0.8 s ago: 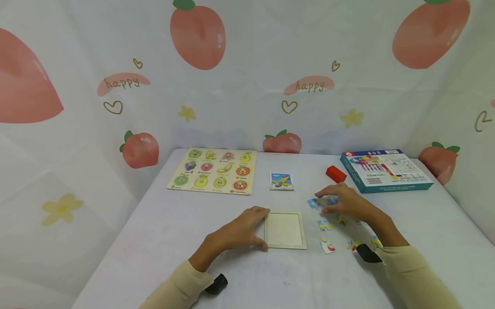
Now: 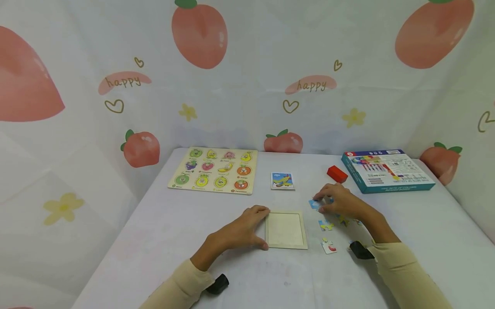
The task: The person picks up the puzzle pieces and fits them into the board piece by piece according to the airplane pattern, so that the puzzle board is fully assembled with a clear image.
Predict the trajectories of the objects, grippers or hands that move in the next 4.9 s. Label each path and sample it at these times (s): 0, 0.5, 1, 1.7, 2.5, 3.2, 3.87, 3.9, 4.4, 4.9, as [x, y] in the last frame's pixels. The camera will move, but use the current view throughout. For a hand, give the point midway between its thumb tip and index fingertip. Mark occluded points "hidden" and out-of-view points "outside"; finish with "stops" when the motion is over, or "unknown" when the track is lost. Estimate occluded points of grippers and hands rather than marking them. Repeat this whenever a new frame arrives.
light blue sky corner puzzle piece: [315, 204] [315, 205] [315, 203] [291, 209] [274, 216] stops
right hand: [314, 207] [316, 207] [316, 207] [293, 210] [276, 218] [275, 219] [276, 218] [276, 218] [297, 210] [322, 205]

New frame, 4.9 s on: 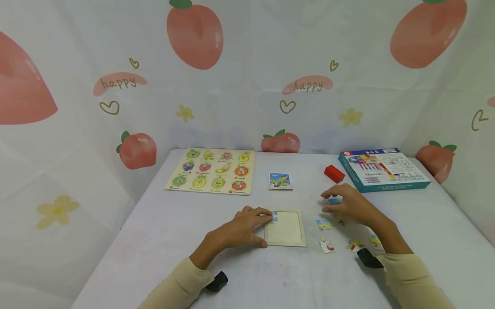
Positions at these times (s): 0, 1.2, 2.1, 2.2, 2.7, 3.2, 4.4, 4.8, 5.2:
blue sky edge puzzle piece: [333, 201] [333, 203] [328, 202] [327, 202] [310, 204] [292, 212] [282, 216] stops
right hand: [320, 205] [334, 206] [330, 204] [329, 204] [312, 208] [293, 216] [282, 220] stops

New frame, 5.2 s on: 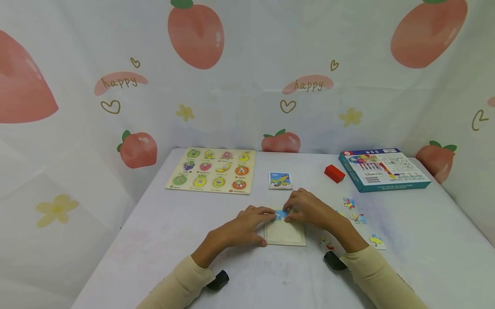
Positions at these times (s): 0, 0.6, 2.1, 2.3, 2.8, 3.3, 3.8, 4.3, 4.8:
blue puzzle piece with red airplane tail: [349, 203] [349, 203] [349, 203] [349, 203] [349, 203] [349, 203] [348, 204] [345, 203] [330, 204]
right hand: [282, 219] [284, 217] [351, 203] [352, 204] [351, 205] [351, 206] [350, 207] [347, 205] [331, 205]

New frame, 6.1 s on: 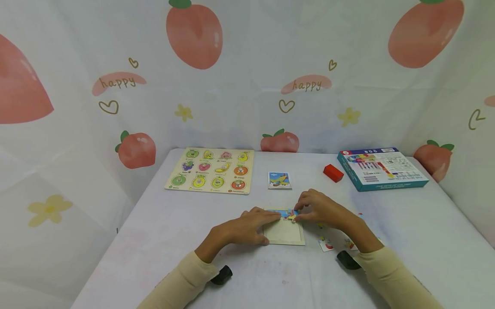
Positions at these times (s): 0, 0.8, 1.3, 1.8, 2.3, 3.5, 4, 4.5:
right hand: [293, 219] [292, 220] [291, 220] [291, 220] [291, 219] [322, 228] stops

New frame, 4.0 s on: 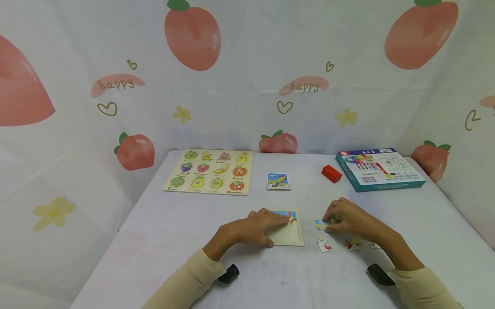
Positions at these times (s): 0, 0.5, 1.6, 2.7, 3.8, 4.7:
blue and yellow edge puzzle piece: [320, 225] [320, 224] [297, 223] [271, 224] stops
right hand: [322, 231] [321, 230] [302, 226] [272, 228] stops

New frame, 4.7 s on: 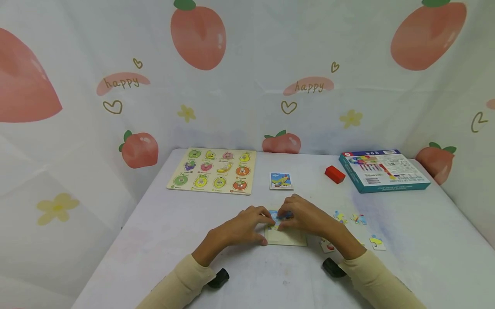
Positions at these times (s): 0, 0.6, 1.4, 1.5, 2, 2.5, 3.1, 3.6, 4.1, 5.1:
yellow airplane body puzzle piece: [341, 217] [341, 217] [341, 217] [341, 217] [340, 219] [340, 219] [340, 219] [334, 218] [316, 217] [286, 225]
right hand: [277, 226] [306, 222] [333, 222] [337, 221] [341, 222] [341, 224] [341, 226] [336, 223] [318, 222] [289, 227]

